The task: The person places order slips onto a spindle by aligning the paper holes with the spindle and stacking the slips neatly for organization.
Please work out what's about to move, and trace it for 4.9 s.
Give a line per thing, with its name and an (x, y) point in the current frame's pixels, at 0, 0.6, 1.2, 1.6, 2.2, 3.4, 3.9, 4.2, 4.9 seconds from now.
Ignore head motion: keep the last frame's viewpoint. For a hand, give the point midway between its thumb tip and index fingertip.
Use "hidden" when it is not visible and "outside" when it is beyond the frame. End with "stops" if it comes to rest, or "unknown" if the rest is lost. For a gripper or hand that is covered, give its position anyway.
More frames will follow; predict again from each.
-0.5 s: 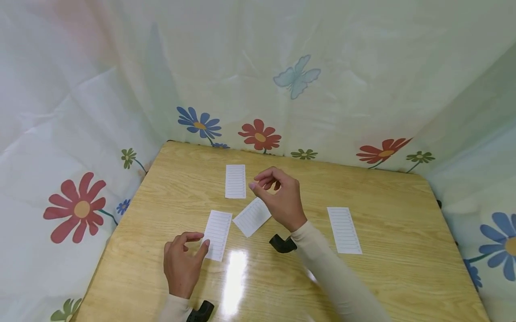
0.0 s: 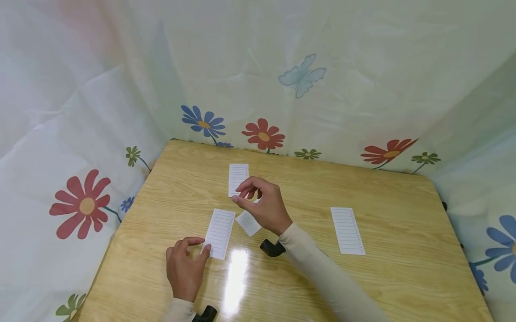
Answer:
white lined order slip: (219, 233) (219, 233) (219, 233) (217, 234) (216, 234) (215, 233) (217, 226) (219, 220) (222, 214)
left hand: (218, 244) (217, 247) (217, 247) (215, 247) (215, 247) (214, 247) (215, 244) (219, 237) (217, 229)
right hand: (246, 196) (239, 208) (237, 211) (237, 211) (237, 212) (235, 212) (237, 209) (239, 205) (250, 196)

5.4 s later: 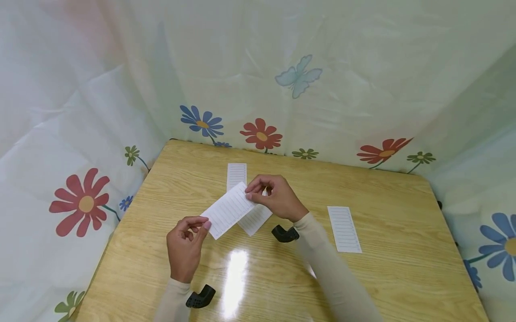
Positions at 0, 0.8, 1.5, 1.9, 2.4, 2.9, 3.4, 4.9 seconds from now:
white lined order slip: (228, 210) (245, 198) (255, 193) (258, 193) (257, 194) (258, 195) (258, 197) (258, 209)
left hand: (220, 221) (237, 207) (250, 201) (252, 201) (252, 201) (252, 202) (252, 204) (252, 215)
right hand: (257, 194) (272, 181) (280, 176) (282, 176) (282, 177) (283, 177) (283, 179) (281, 193)

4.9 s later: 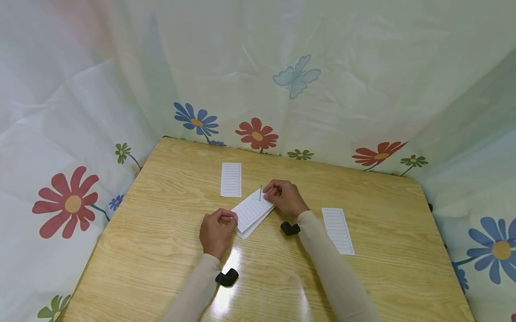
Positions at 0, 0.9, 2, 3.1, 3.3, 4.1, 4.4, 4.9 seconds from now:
left hand: (247, 216) (247, 220) (243, 218) (237, 191) stops
right hand: (276, 194) (275, 198) (278, 192) (267, 178) (265, 176) (259, 169) stops

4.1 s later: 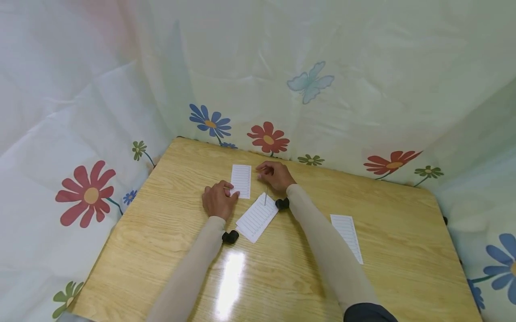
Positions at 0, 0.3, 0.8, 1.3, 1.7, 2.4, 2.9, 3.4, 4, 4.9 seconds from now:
white lined order slip: (241, 181) (241, 182) (246, 186) (246, 187) (246, 185) (248, 180) (251, 176) (249, 172) (248, 176) (252, 188)
left hand: (247, 190) (246, 190) (246, 190) (243, 190) (242, 187) (241, 182) (244, 178) (241, 174) (238, 177) (242, 192)
right hand: (269, 172) (267, 173) (269, 175) (270, 179) (273, 178) (277, 171) (279, 169) (279, 164) (280, 167) (285, 179)

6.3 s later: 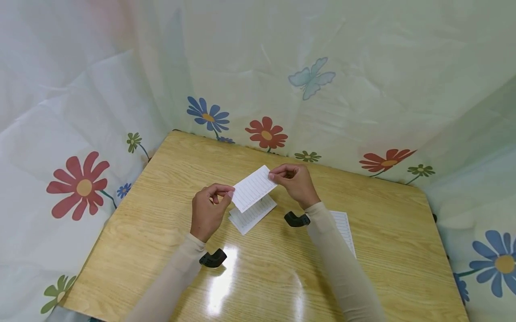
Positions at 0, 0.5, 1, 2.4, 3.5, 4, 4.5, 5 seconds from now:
white lined order slip: (254, 189) (255, 190) (252, 189) (254, 200) (255, 208) stops
left hand: (244, 191) (245, 192) (243, 192) (245, 201) (247, 210) (248, 213) (249, 214) (253, 212)
right hand: (281, 175) (282, 176) (280, 175) (280, 187) (280, 197) (280, 198) (279, 199) (288, 198)

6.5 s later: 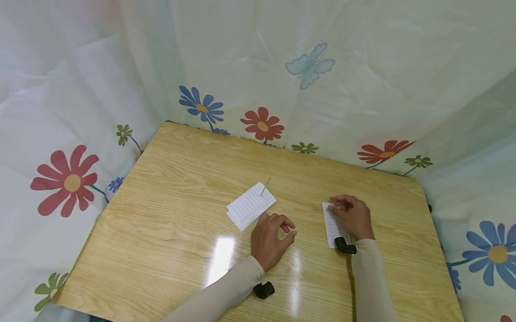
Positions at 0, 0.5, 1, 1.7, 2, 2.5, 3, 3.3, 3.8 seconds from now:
white lined order slip: (335, 225) (335, 225) (331, 226) (329, 232) (326, 228) (316, 222) (309, 221) (305, 220) (304, 217)
right hand: (341, 203) (342, 206) (344, 207) (348, 211) (348, 209) (343, 207) (334, 206) (331, 205) (330, 203)

